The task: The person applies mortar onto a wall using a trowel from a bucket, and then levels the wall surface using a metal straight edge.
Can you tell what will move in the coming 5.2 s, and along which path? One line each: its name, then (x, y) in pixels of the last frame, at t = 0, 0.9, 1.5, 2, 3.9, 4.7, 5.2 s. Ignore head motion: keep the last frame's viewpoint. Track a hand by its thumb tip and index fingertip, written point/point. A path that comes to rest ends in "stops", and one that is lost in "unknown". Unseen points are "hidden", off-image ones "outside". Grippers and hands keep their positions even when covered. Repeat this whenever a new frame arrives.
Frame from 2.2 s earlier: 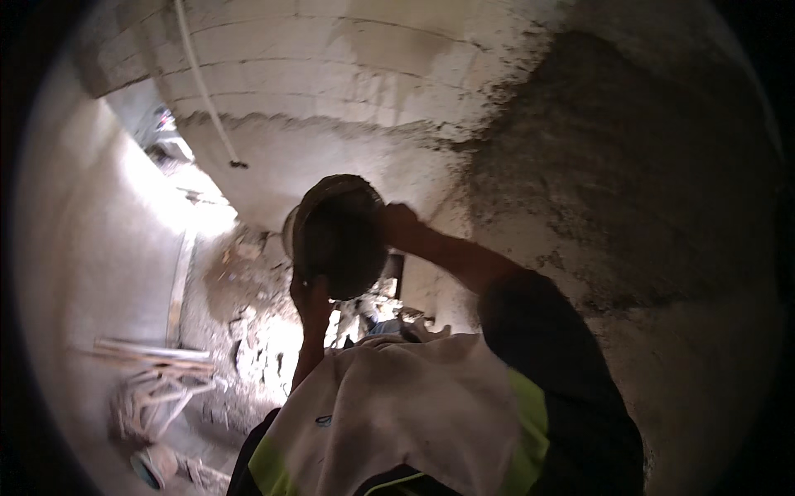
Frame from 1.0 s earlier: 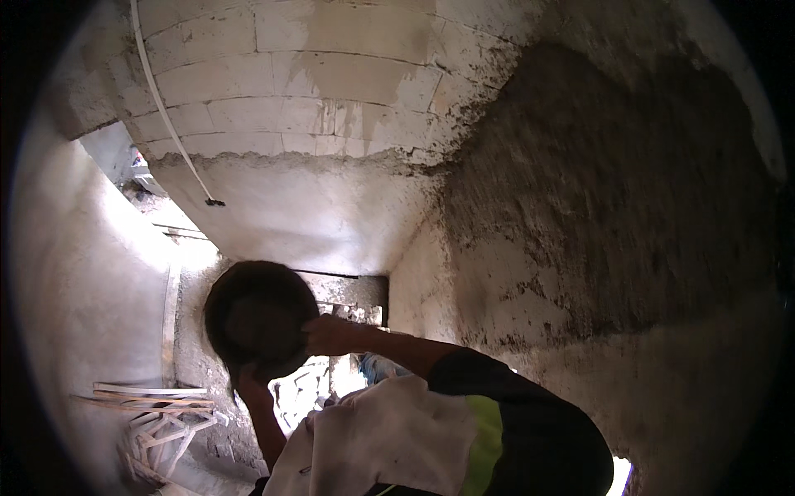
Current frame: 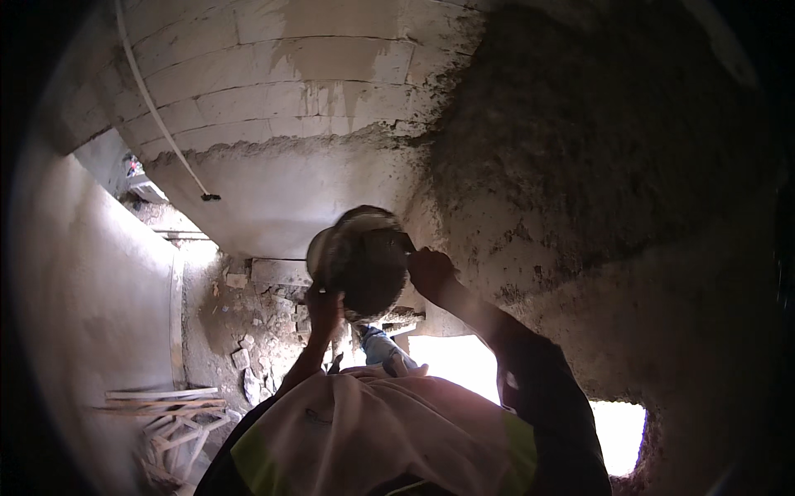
mortar bucket: (360, 262) (258, 292) (279, 311) (285, 323) (307, 229) (288, 268) (313, 257)
trowel with wooden handle: (402, 253) (419, 189) (467, 135) (501, 124) hidden hidden hidden
left hand: (335, 293)/(330, 281) (250, 331)/(249, 325) (286, 343)/(276, 341) (293, 354)/(282, 351) (293, 265)/(280, 250) (268, 313)/(257, 288) (292, 297)/(285, 279)
right hand: (417, 273)/(419, 262) (410, 177)/(403, 179) (475, 138)/(481, 144) (504, 129)/(509, 138) (322, 241)/(321, 233) (324, 299)/(325, 295) (349, 316)/(342, 307)

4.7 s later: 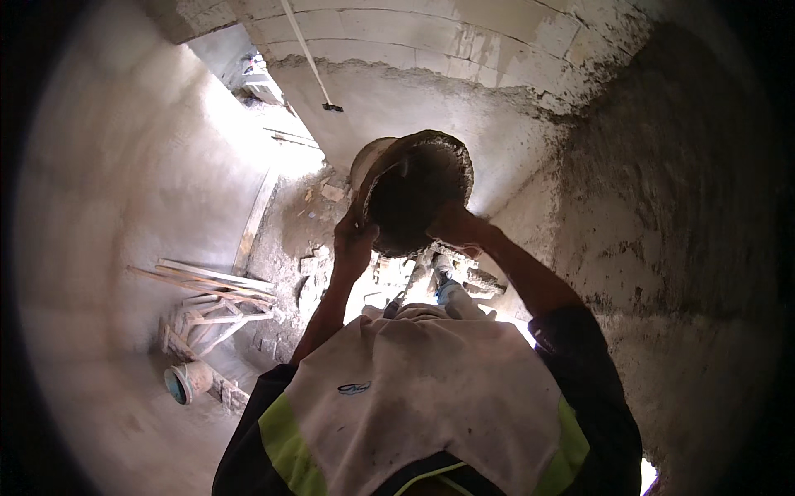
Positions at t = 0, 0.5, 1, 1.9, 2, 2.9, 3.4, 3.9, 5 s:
mortar bucket: (414, 190) (439, 188) (380, 193) (352, 283) (354, 290) (453, 361) (462, 392) (469, 375) (466, 382)
trowel with wooden handle: hidden hidden (399, 169) hidden hidden (420, 465) (419, 453) (457, 425) (455, 447)
left hand: (375, 227)/(372, 199) (404, 221)/(402, 200) (370, 245)/(360, 237) (344, 309)/(336, 303) (345, 318)/(335, 307) (435, 356)/(432, 346) (453, 381)/(460, 368) (469, 371)/(476, 357) (466, 374)/(471, 367)
right hand: (434, 234)/(436, 231) (452, 260)/(449, 248) (436, 190)/(437, 196) (494, 405)/(494, 409) (491, 414)/(489, 420) (396, 455)/(396, 457) (398, 452)/(393, 453) (443, 423)/(440, 423) (437, 450)/(443, 449)

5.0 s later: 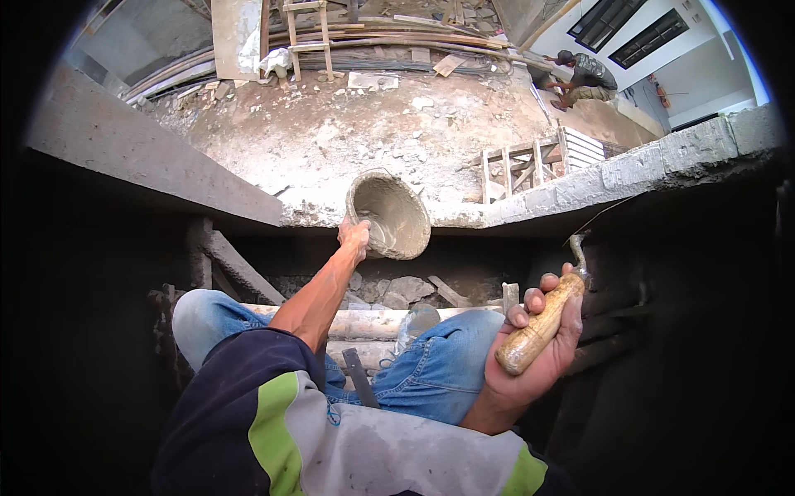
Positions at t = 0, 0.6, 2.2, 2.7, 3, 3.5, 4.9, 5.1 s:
trowel with wooden handle: (576, 267) (521, 197) (613, 280) (571, 361) (560, 369) (557, 383) hidden hidden
left hand: (368, 224)/(356, 216) (358, 209)/(357, 208) (291, 148)/(299, 131) (243, 176)/(245, 162) (262, 176)/(265, 164) (325, 176)/(318, 167) (328, 165)/(330, 159) (330, 165)/(330, 160)
right hand: (585, 303)/(574, 269) (549, 245)/(527, 222) (569, 283)/(560, 266) (556, 365)/(566, 369) (561, 366)/(572, 370) (753, 299)/(758, 300) unknown

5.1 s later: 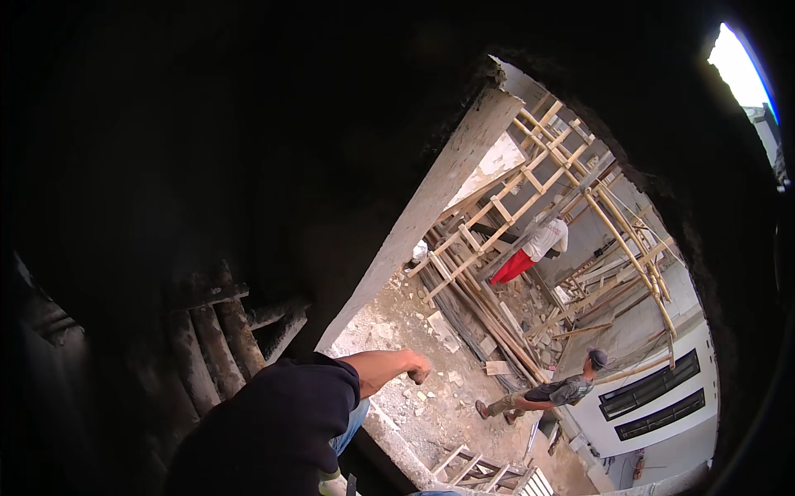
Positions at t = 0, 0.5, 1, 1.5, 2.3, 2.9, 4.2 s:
long metal straight edge: hidden (501, 483) (496, 442) (503, 464) (637, 293) (542, 193) (451, 175)
left hand: (417, 385)/(418, 381) outside (478, 425)/(518, 431) (472, 410)/(474, 436) (424, 156)/(427, 174) (375, 132)/(382, 146) (346, 171)/(349, 182)

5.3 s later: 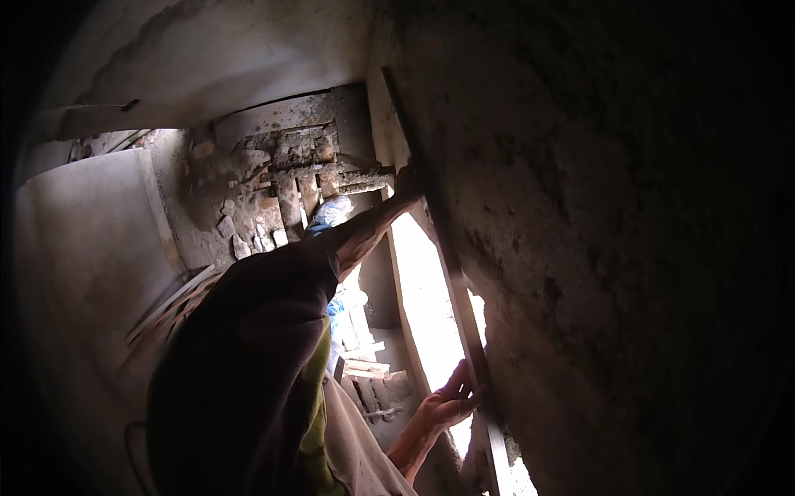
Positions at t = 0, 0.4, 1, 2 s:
long metal straight edge: (455, 283) (469, 303) (459, 301) (484, 311)
left hand: (429, 172)/(425, 165) (439, 191)/(435, 184) (433, 176)/(427, 166) (447, 162)/(435, 146)
right hand: (490, 387)/(480, 370) (507, 424)/(496, 407) (499, 416)/(492, 400) (510, 420)/(506, 404)

